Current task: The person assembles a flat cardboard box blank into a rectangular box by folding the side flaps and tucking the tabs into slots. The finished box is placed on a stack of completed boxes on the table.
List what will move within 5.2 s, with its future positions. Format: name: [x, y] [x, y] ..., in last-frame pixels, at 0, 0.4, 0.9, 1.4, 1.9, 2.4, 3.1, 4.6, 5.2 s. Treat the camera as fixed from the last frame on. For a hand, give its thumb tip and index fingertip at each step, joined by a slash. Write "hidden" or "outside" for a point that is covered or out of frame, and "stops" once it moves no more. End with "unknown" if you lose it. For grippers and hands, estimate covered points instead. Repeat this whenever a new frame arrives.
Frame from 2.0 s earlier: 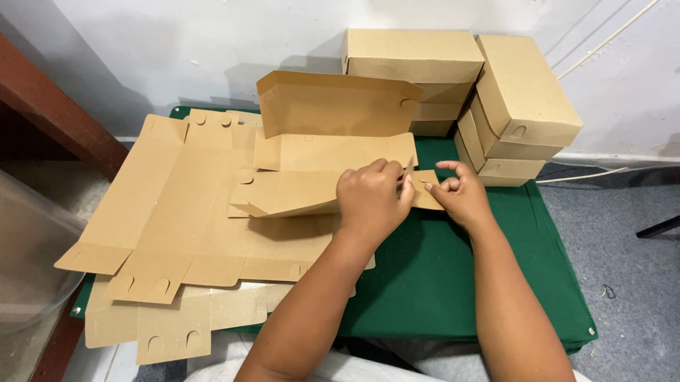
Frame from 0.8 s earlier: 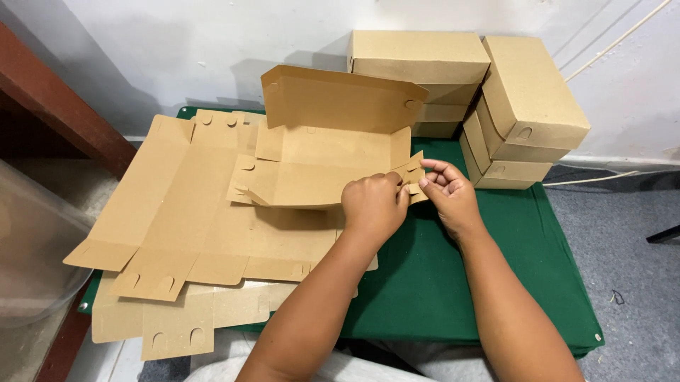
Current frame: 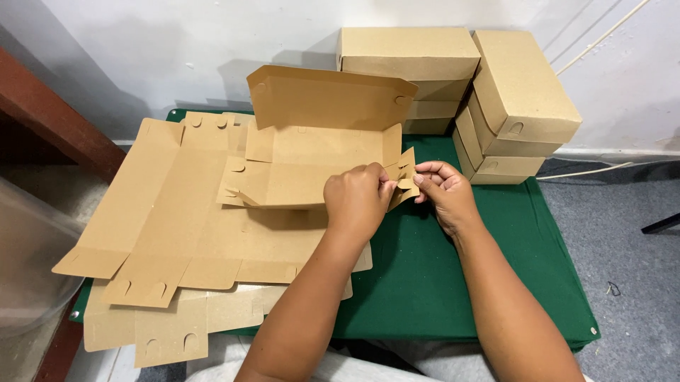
left hand: [386, 186]/[381, 185] [391, 186]/[386, 179] [381, 186]/[383, 181] [390, 180]/[392, 172] [393, 192]/[392, 178] [394, 194]/[392, 187] [397, 183]/[377, 166] [369, 221]/[359, 218] [370, 180]/[369, 177]
right hand: [415, 177]/[418, 168] [416, 174]/[419, 168] [418, 177]/[421, 170] [397, 202]/[399, 189] [386, 203]/[394, 201] [387, 196]/[392, 200] [387, 205]/[385, 198] [403, 178]/[413, 161] [398, 180]/[397, 186]

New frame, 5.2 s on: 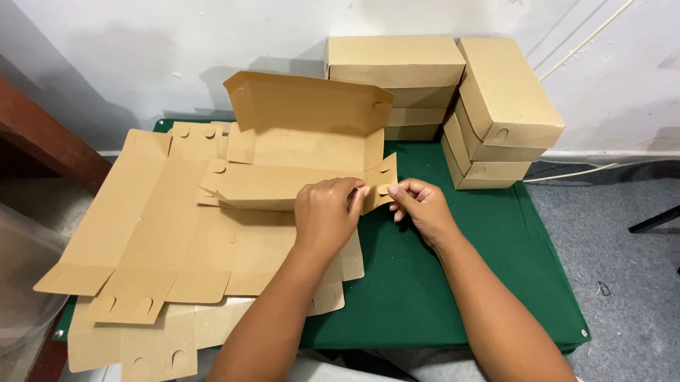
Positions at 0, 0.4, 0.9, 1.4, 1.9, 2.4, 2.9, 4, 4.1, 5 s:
brown cardboard box blank: [306, 151] [307, 151] [309, 150] [310, 150] [310, 149] [310, 147] [309, 147] [315, 152] [321, 156] [298, 175]
left hand: [362, 189]/[361, 187] [373, 193]/[376, 181] [373, 192]/[377, 180] [372, 190]/[376, 182] [374, 190]/[376, 185] [376, 192]/[380, 186] [377, 196]/[376, 192] [343, 209]/[348, 203] [336, 214]/[343, 207] [381, 162]/[364, 151]
right hand: [391, 188]/[390, 194] [389, 187]/[388, 194] [390, 185]/[385, 193] [392, 184]/[386, 190] [389, 187]/[384, 190] [395, 185]/[387, 196] [392, 191]/[390, 193] [403, 177]/[421, 143] [394, 184]/[428, 142] [394, 187]/[396, 158]

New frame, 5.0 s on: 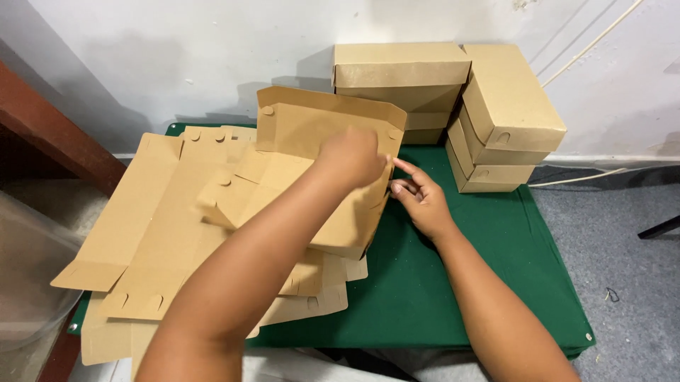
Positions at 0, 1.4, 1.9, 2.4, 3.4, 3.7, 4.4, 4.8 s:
brown cardboard box blank: [303, 175] [327, 189] [305, 199] [291, 203] [322, 158] [296, 148] [307, 197] [295, 183]
left hand: [383, 163]/[367, 152] [384, 202]/[398, 192] [347, 268]/[360, 261] [243, 185]/[226, 152] [340, 201]/[334, 157] [309, 203]/[307, 155] [337, 243]/[345, 223] [325, 226]/[326, 201]
right hand: [396, 188]/[398, 160] [416, 171]/[434, 153] [425, 183]/[409, 164] [396, 199]/[395, 162] [378, 211]/[370, 185] [380, 208]/[379, 170] [381, 211]/[376, 179] [384, 202]/[379, 173]

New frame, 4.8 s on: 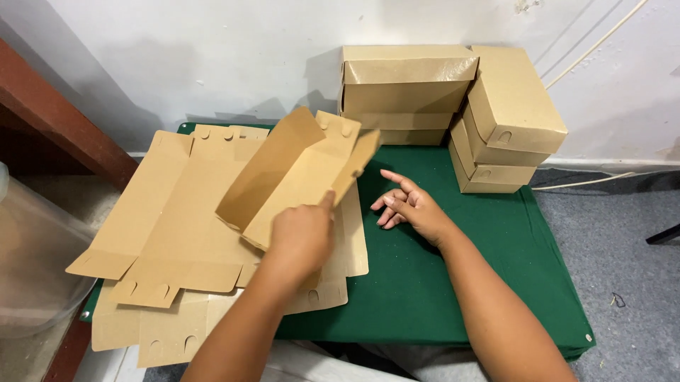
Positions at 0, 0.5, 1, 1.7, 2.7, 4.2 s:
brown cardboard box blank: [300, 180] [300, 195] [340, 190] [354, 190] [322, 176] [281, 179]
left hand: [328, 223]/[329, 199] [306, 208]/[293, 163] [355, 203]/[336, 174] [369, 225]/[353, 199] [319, 217]/[322, 208] [342, 204]/[339, 196]
right hand: [386, 200]/[381, 173] [378, 209]/[367, 182] [418, 181]/[416, 159] [440, 164]/[422, 177] [452, 159]/[429, 155] [390, 198]/[383, 184]

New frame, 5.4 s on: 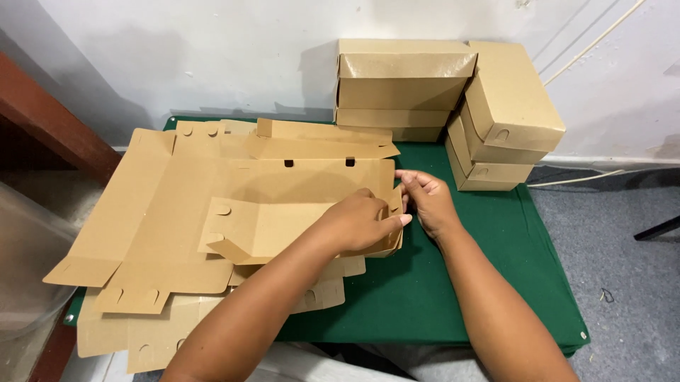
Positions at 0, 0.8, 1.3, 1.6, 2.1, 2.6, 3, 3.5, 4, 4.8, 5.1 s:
brown cardboard box blank: [306, 193] [307, 194] [306, 194] [306, 194] [301, 195] [304, 195] [304, 195] [311, 188] stops
left hand: [407, 222]/[383, 213] [384, 169]/[373, 150] [369, 166]/[372, 147] [376, 156]/[375, 137] [360, 190]/[369, 176] [371, 208]/[370, 196] [371, 204]/[372, 188] [374, 198]/[374, 186] [372, 199]/[374, 195] [384, 202]/[390, 187] [393, 205]/[388, 184]
right hand: [404, 173]/[394, 171] [393, 193]/[392, 195] [402, 203]/[410, 214] [415, 211]/[420, 215] [406, 198]/[402, 206] [397, 197]/[390, 199] [393, 196]/[386, 197] [396, 190]/[391, 195] [396, 190]/[393, 198] [396, 188]/[397, 191] [392, 187]/[391, 190]

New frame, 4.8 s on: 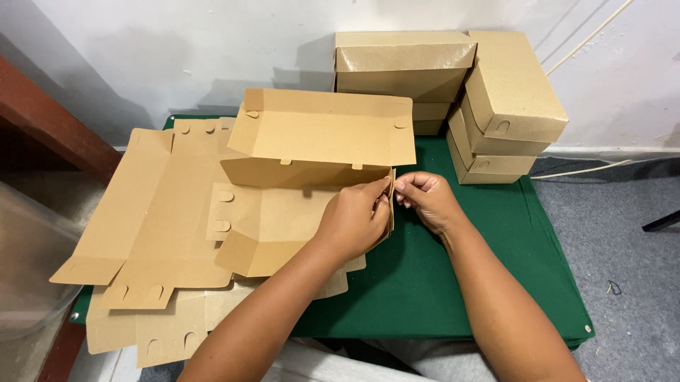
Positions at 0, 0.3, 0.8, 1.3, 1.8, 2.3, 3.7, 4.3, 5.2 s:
brown cardboard box blank: [312, 178] [313, 183] [315, 182] [318, 196] [273, 187] [320, 181] [294, 172] [305, 174] [312, 167]
left hand: [382, 197]/[388, 182] [391, 200]/[386, 179] [335, 176]/[334, 153] [293, 176]/[297, 167] [225, 183]/[225, 177] [308, 177]/[289, 146] [355, 174]/[356, 173] [393, 208]/[369, 158] [365, 208]/[359, 206]
right hand: [396, 183]/[396, 186] [391, 182]/[390, 185] [400, 180]/[397, 191] [396, 186]/[401, 206] [411, 173]/[397, 187] [403, 181]/[392, 191] [398, 186]/[399, 188] [412, 170]/[412, 178] [426, 166]/[421, 173]

